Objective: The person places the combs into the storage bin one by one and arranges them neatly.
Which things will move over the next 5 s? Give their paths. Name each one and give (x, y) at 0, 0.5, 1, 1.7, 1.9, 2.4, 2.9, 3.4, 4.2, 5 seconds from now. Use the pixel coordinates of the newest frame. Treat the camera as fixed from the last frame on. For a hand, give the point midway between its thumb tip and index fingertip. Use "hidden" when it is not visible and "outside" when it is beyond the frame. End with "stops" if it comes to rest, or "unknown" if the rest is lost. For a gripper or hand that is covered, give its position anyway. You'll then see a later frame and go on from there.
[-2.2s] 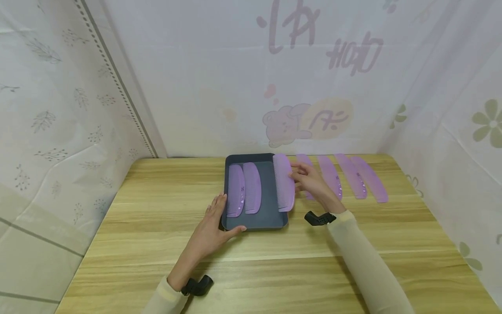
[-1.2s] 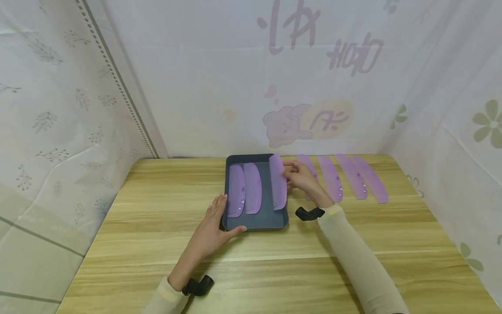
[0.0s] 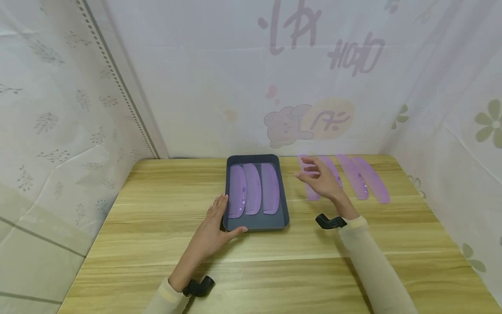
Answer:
right hand: (293, 166) (307, 164) (325, 158) (350, 157) (357, 159) (366, 164) (371, 172) (369, 178) (376, 176) (377, 174)

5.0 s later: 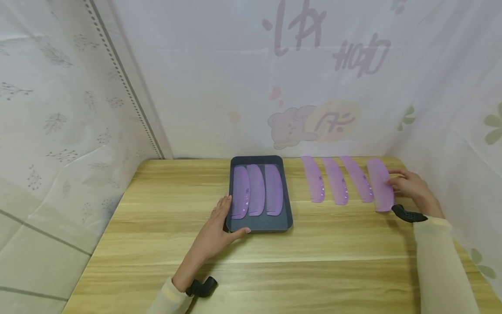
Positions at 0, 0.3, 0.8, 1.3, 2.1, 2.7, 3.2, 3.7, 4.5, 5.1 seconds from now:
purple plastic comb: (381, 185) (376, 183) (366, 181) (357, 181) (342, 182) (331, 183) (322, 182) (313, 182) (293, 180) (278, 182)
right hand: (382, 176) (378, 175) (368, 174) (360, 175) (345, 175) (332, 176) (323, 175) (312, 174) (292, 172) (277, 173)

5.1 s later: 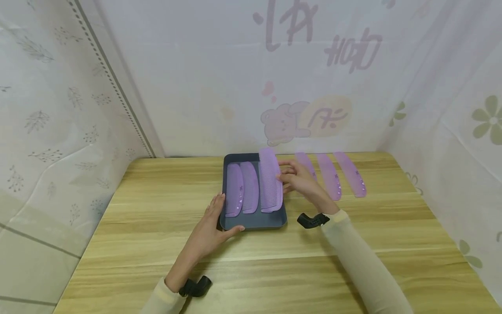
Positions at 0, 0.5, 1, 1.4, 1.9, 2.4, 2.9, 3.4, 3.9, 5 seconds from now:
purple plastic comb: (271, 180) (262, 179) (251, 183) (244, 184) (235, 188) stops
right hand: (270, 170) (259, 170) (249, 173) (241, 176) (239, 174) (241, 173) (247, 169) (256, 167) (269, 161) unknown

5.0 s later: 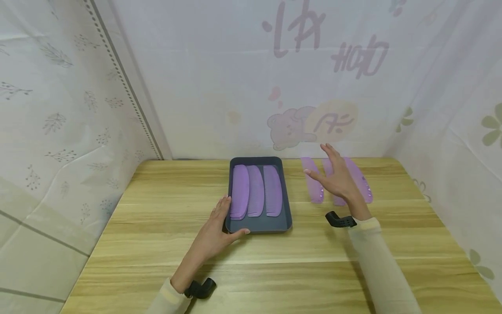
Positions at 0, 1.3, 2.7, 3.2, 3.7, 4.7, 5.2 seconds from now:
purple plastic comb: (359, 180) (359, 180) (358, 179) (359, 183) (360, 183) (348, 178) (338, 176)

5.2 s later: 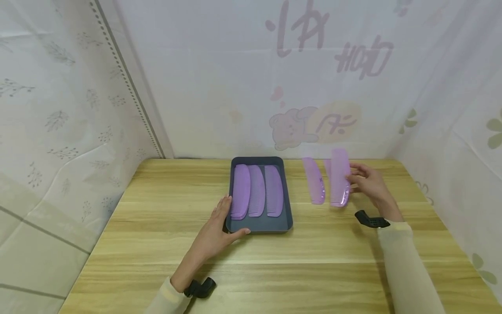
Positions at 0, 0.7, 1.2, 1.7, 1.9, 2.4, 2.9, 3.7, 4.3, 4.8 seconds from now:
purple plastic comb: (340, 177) (329, 179) (319, 179) (310, 179) (305, 179) (296, 180) (287, 181) (275, 181) (267, 183) (259, 188)
right hand: (343, 171) (330, 172) (320, 172) (310, 172) (306, 171) (295, 172) (286, 172) (274, 171) (265, 173) (260, 174)

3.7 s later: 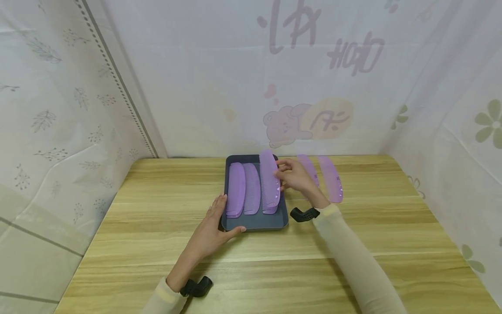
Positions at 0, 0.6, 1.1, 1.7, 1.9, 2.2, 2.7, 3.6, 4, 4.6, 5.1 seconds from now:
purple plastic comb: (270, 179) (262, 181) (254, 187) stops
right hand: (268, 169) (259, 171) (255, 172) (257, 171) (260, 169) (265, 168) (272, 167) unknown

